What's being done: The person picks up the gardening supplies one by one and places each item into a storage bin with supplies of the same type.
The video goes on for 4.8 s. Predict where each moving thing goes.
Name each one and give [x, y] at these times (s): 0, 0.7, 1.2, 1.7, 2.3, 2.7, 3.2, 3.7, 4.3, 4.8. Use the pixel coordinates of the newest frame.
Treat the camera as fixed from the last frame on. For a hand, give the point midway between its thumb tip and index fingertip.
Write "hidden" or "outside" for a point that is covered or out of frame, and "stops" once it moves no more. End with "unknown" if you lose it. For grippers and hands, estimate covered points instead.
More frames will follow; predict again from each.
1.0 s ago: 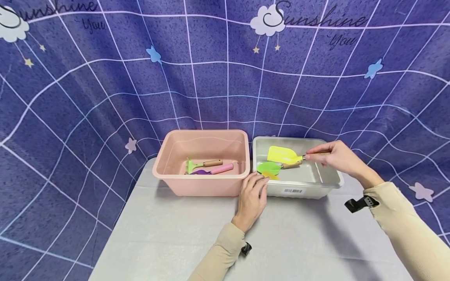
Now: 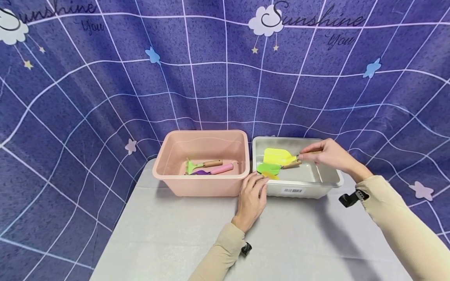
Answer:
yellow shovel with wooden handle: [288, 158] [288, 161] [288, 161] [288, 161] [288, 161] [287, 167] [296, 168] stops

